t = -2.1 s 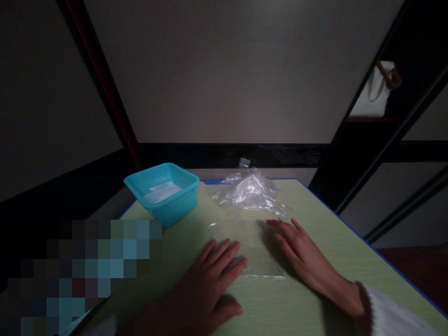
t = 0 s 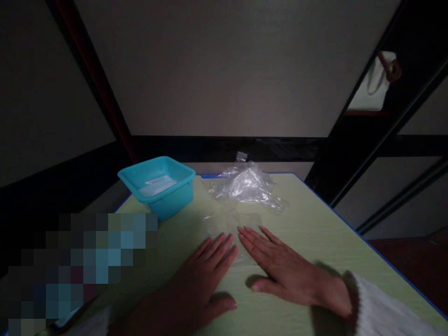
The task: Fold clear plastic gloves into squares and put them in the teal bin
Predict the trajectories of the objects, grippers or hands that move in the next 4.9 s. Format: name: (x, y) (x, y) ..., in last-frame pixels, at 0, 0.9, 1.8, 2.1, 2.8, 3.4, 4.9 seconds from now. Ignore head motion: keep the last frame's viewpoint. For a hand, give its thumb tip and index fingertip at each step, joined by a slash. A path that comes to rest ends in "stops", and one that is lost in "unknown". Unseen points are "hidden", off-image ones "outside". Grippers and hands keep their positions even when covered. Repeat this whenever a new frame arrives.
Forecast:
clear plastic glove: (236, 237) (236, 237) (238, 230) (245, 240) (236, 267) (235, 275) (230, 261)
left hand: (231, 305)/(240, 252) (214, 270)/(224, 240) (212, 248)/(219, 252) (210, 246)/(221, 246) (215, 241)/(205, 247) (207, 262)/(210, 237) (197, 222)/(192, 207)

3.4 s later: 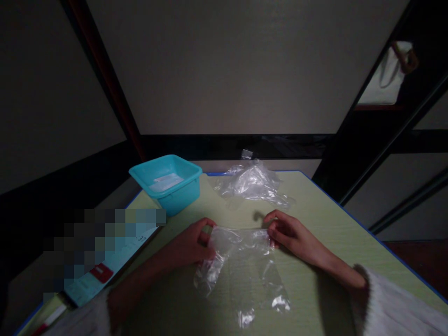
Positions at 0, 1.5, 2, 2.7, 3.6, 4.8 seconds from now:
clear plastic glove: (242, 269) (238, 255) (241, 255) (239, 255) (237, 244) (235, 229)
left hand: (215, 255)/(217, 232) (204, 217)/(200, 203) (221, 245)/(228, 227) (223, 244)/(228, 230) (212, 234)/(214, 228) (208, 228)/(208, 224)
right hand: (266, 231)/(266, 226) (267, 281)/(251, 235) (279, 297)/(257, 277) (271, 269)/(253, 260) (270, 255)/(256, 253) (257, 225)/(260, 230)

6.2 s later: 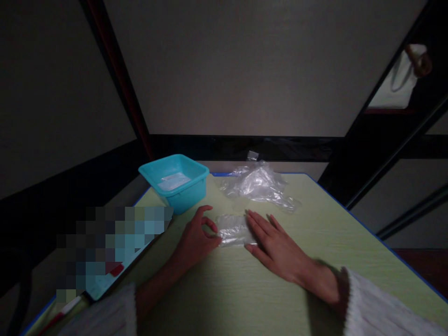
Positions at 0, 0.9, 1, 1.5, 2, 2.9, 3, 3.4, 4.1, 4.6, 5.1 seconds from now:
clear plastic glove: (239, 230) (238, 230) (238, 230) (245, 234) (238, 232) (239, 234) (239, 233) (240, 234) (243, 238) stops
left hand: (218, 239)/(213, 211) (211, 226)/(213, 211) (216, 233)/(221, 218) (220, 243)/(232, 231) (213, 226)/(217, 208) (249, 318)/(261, 264) (250, 320)/(260, 264) (248, 322)/(261, 264) (235, 268)/(234, 230) (227, 252)/(231, 224) (228, 253)/(239, 248)
right hand: (247, 246)/(245, 219) (246, 248)/(248, 220) (254, 242)/(249, 224) (274, 260)/(279, 273) (262, 292)/(242, 270) (277, 263)/(251, 249) (277, 277)/(250, 252) (280, 303)/(253, 253) (281, 305)/(254, 253) (275, 294)/(253, 255) (271, 278)/(254, 272)

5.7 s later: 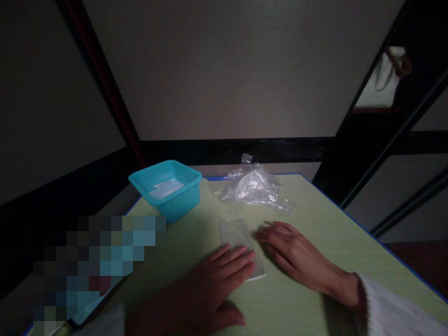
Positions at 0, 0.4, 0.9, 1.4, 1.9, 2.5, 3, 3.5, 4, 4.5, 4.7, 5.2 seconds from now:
left hand: (251, 333)/(259, 269) outside/(263, 273) outside/(264, 274) outside/(264, 275) outside/(263, 274) (228, 264)/(232, 235) (233, 273)/(236, 280) (237, 284)/(236, 279) (233, 273)/(233, 282) (231, 268)/(235, 277) (234, 280)/(237, 276) (232, 267)/(234, 274)
right hand: (269, 248)/(255, 244) (265, 246)/(251, 239) (261, 248)/(248, 237) (258, 250)/(247, 232) (257, 251)/(247, 232) (255, 266)/(244, 241) (256, 278)/(265, 284) (256, 268)/(258, 275) (257, 280)/(257, 276) (253, 272)/(255, 277) (253, 266)/(256, 275) (256, 268)/(254, 273)

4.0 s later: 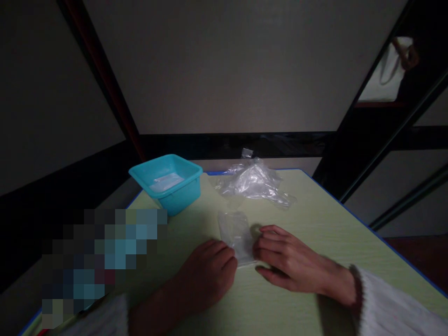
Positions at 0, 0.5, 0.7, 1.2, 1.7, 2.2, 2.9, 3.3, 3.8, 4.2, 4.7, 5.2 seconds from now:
left hand: (233, 263)/(234, 272) (232, 259)/(235, 267) (235, 269)/(237, 266) (233, 258)/(234, 264) (234, 256)/(233, 266) (239, 258)/(236, 265) (239, 265)/(239, 266) (240, 322)/(251, 261) (239, 323)/(254, 263) (237, 325)/(253, 265) (233, 327)/(251, 265) unknown
right hand: (257, 269)/(257, 266) (253, 262)/(255, 267) (253, 257)/(256, 265) (256, 258)/(254, 263) (254, 260)/(254, 266) (246, 269)/(243, 270) (257, 278)/(245, 275) (277, 290)/(263, 284) (274, 283)/(265, 276) (273, 283)/(266, 276) (273, 284)/(263, 273) (275, 286)/(261, 273)

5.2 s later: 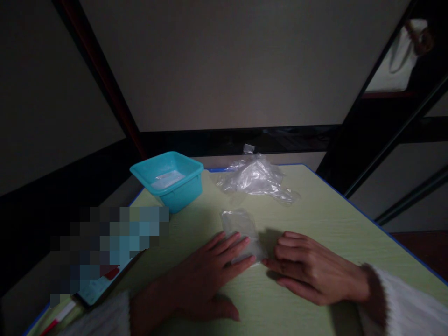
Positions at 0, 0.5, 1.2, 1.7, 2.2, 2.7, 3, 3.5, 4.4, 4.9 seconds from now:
right hand: (279, 283)/(264, 269) (276, 282)/(263, 271) (274, 281)/(263, 271) (278, 281)/(263, 270) (275, 282)/(259, 265) (273, 283)/(259, 267) (268, 268)/(271, 269) (262, 261)/(273, 271) (260, 257)/(270, 266) (252, 262)/(260, 266)

